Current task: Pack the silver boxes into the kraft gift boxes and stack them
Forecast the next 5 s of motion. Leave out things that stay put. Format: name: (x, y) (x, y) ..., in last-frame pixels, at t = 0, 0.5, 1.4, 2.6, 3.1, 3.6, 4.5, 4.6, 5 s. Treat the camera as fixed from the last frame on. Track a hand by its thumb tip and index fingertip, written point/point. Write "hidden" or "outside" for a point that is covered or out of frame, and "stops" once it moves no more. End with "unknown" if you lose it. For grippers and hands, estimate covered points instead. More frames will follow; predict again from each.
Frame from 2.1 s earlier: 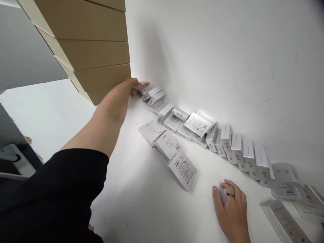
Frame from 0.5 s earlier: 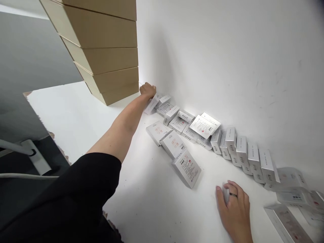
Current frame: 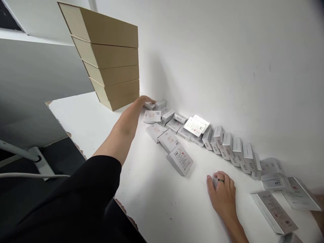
silver box: (215, 182) (215, 182) (215, 182) (213, 215) (206, 232) outside outside outside outside
silver box: hidden (153, 104) (164, 100) (200, 216) (198, 219) (194, 222) (213, 220) (195, 227) (176, 230)
silver box: hidden hidden hidden (196, 195) (190, 204) (185, 209) (184, 196) stops
right hand: (209, 177)/(212, 177) (208, 178)/(212, 178) (209, 177)/(212, 177) (221, 195)/(216, 187) unknown

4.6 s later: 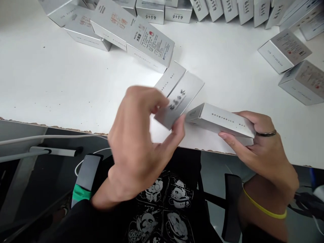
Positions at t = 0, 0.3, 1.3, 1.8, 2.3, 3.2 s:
silver box: (221, 123) (224, 122) (244, 121) (250, 117) (259, 118) (227, 131)
silver box: (180, 100) (159, 120) (206, 111) (223, 114) (239, 130) (229, 151)
silver box: (170, 79) (170, 79) (170, 79) (170, 79) (170, 79) (232, 98)
left hand: (180, 117)/(177, 115) (152, 143)/(143, 115) (216, 147)/(201, 130) (253, 164)/(259, 155) (169, 127)/(121, 80) (209, 156)/(224, 110)
right hand: (221, 133)/(229, 115) (220, 135)/(230, 116) (223, 138)/(255, 122) (216, 147)/(259, 118) (219, 144)/(270, 116) (216, 150)/(251, 95)

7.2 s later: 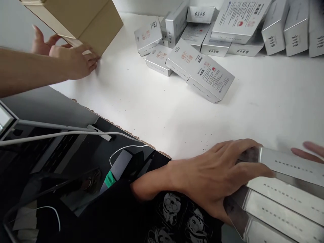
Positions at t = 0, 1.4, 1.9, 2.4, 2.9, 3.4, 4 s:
silver box: (281, 216) (289, 207) (284, 205) (294, 203) outside (279, 215) (252, 205)
silver box: (266, 231) (289, 233) (282, 232) (281, 227) outside outside (252, 236)
silver box: (286, 196) (289, 181) (286, 182) (317, 184) outside (288, 192) (256, 178)
silver box: (289, 167) (312, 161) (301, 164) outside hidden (301, 180) (257, 158)
left hand: (252, 230)/(271, 180) (241, 218)/(275, 146) (238, 219)/(280, 143) unknown

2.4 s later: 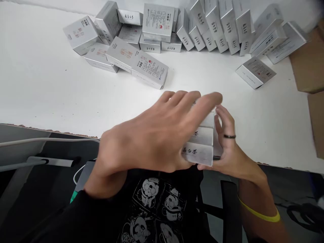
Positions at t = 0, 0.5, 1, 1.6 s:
silver box: (201, 136) (202, 133) (192, 145) (178, 145)
silver box: (198, 153) (199, 149) (193, 164) (180, 164)
silver box: (207, 120) (206, 118) (193, 129) (176, 127)
silver box: (204, 110) (208, 104) (193, 116) (172, 112)
left hand: (205, 165)/(226, 105) (216, 184)/(227, 96) (184, 181)/(178, 116) (178, 175)/(165, 115)
right hand: (193, 166)/(221, 107) (189, 157)/(219, 102) (188, 165)/(213, 117) (189, 158)/(166, 113)

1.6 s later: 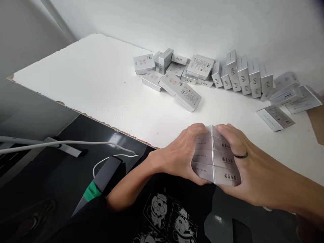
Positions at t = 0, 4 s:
silver box: (215, 159) (126, 91)
silver box: (217, 175) (126, 99)
silver box: (215, 144) (125, 83)
silver box: (214, 132) (126, 72)
silver box: (275, 117) (285, 132)
right hand: (217, 174)/(216, 132) (276, 133)/(305, 128)

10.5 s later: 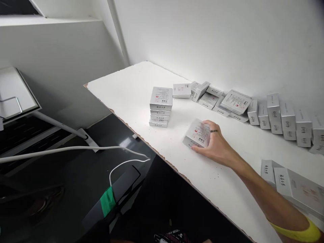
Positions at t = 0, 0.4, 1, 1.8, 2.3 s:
silver box: (301, 191) (301, 191) (314, 187) (304, 172) (294, 162)
pair of silver boxes: (197, 134) (195, 116) stops
right hand: (192, 144)/(202, 122) (213, 140)/(241, 109) (280, 184)/outside (316, 204)/(291, 177) (270, 157)/(303, 166)

